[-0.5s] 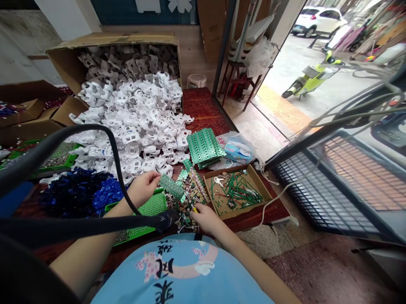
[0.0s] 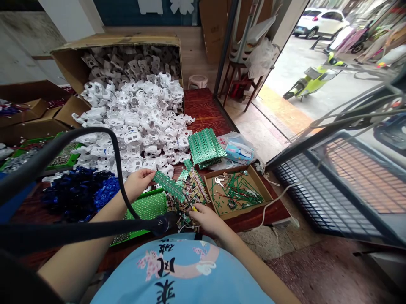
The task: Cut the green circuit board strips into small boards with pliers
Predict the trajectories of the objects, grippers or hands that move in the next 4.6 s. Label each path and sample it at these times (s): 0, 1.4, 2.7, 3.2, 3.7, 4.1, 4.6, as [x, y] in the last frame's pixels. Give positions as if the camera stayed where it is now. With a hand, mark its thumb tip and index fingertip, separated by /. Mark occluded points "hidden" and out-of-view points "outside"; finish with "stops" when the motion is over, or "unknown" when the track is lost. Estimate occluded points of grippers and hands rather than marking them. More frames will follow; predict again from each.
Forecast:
yellow-handled pliers: [192, 207] [195, 204] [202, 199] [195, 206] [191, 203] [190, 205] [190, 212]
green circuit board strip: [169, 185] [179, 190] [169, 183] [182, 187] stops
left hand: [159, 174]/[158, 176] [168, 180]/[169, 181] [160, 182]/[161, 182] [178, 188]/[181, 187] [178, 188]/[178, 186] [177, 188]/[177, 186] [172, 187]/[173, 185]
right hand: [190, 213]/[189, 214] [193, 209]/[194, 207] [198, 208]/[194, 199] [193, 212]/[188, 201] [184, 212]/[189, 193] [186, 208]/[188, 192] [187, 210]/[187, 204]

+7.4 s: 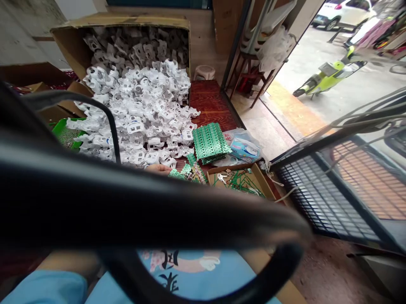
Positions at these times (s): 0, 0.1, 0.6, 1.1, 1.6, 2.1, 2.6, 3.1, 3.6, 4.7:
green circuit board strip: [177, 175] [179, 179] [183, 180] [180, 180] stops
right hand: [200, 209]/[195, 209] [200, 210]/[195, 211] [199, 208]/[197, 211] [196, 208]/[192, 207] [197, 208]/[195, 209] [194, 207]/[189, 206] [195, 207]/[190, 207] [195, 207]/[193, 209] [192, 206]/[189, 205] [192, 208]/[190, 210]

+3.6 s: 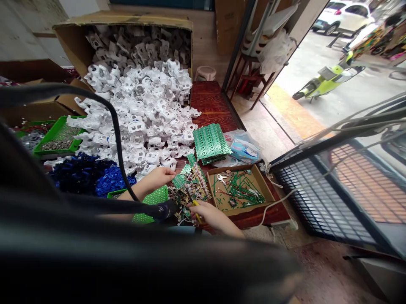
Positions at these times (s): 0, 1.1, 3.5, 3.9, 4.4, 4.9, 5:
yellow-handled pliers: [194, 203] [194, 204] [209, 207] stops
left hand: [178, 178]/[178, 179] [175, 178]/[177, 179] [189, 164]/[188, 166] [189, 165]/[187, 166] [190, 164]/[189, 165] stops
right hand: [191, 208]/[187, 206] [190, 210]/[189, 212] [204, 213]/[202, 207] stops

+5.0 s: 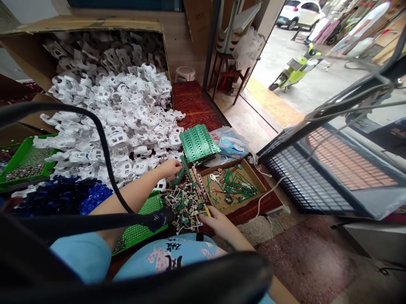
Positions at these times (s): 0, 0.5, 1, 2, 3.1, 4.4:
yellow-handled pliers: [207, 210] [202, 206] [199, 205] [198, 208] [197, 208] [194, 207]
green circuit board strip: [180, 172] [163, 164] [165, 169] [167, 171] [167, 173] [169, 176]
left hand: [182, 169]/[181, 171] [152, 149]/[148, 149] [147, 155]/[149, 154] [153, 157]/[150, 157] [151, 161]/[149, 161] [160, 163]/[158, 164]
right hand: [201, 216]/[200, 211] [198, 213]/[194, 207] [198, 212]/[192, 209] [195, 216]/[191, 212] [194, 216]/[189, 211] [192, 216]/[190, 217]

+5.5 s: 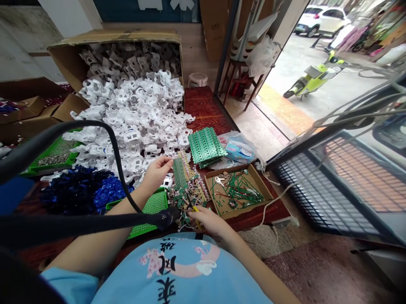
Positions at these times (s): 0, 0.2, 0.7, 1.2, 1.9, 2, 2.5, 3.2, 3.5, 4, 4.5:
green circuit board strip: [180, 175] [175, 173] [170, 170] [176, 174] [179, 172] [178, 173] [180, 178] [179, 177] [180, 178] [179, 175] [181, 181]
left hand: [174, 162]/[173, 164] [168, 160]/[165, 162] [161, 159]/[158, 160] [167, 163]/[165, 163] [175, 162]/[173, 164] [173, 162]/[170, 163] [178, 168]/[176, 169] [175, 169]/[172, 170] [179, 171]/[178, 172] [175, 169]/[172, 170] [180, 176]/[180, 177]

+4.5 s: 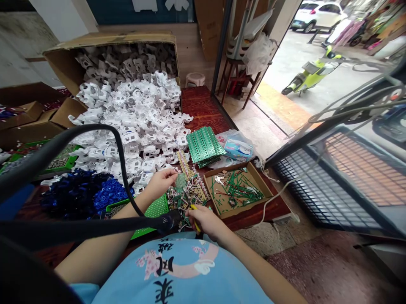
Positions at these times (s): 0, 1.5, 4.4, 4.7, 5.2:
yellow-handled pliers: [192, 209] [191, 208] [205, 209] [203, 206] [203, 203]
left hand: [179, 176]/[179, 177] [176, 178]/[175, 179] [185, 160]/[184, 162] [179, 152]/[180, 155] [176, 161]/[176, 160]
right hand: [189, 213]/[187, 216] [187, 211]/[185, 212] [199, 213]/[198, 213] [198, 208]/[196, 207] [202, 208]/[197, 206]

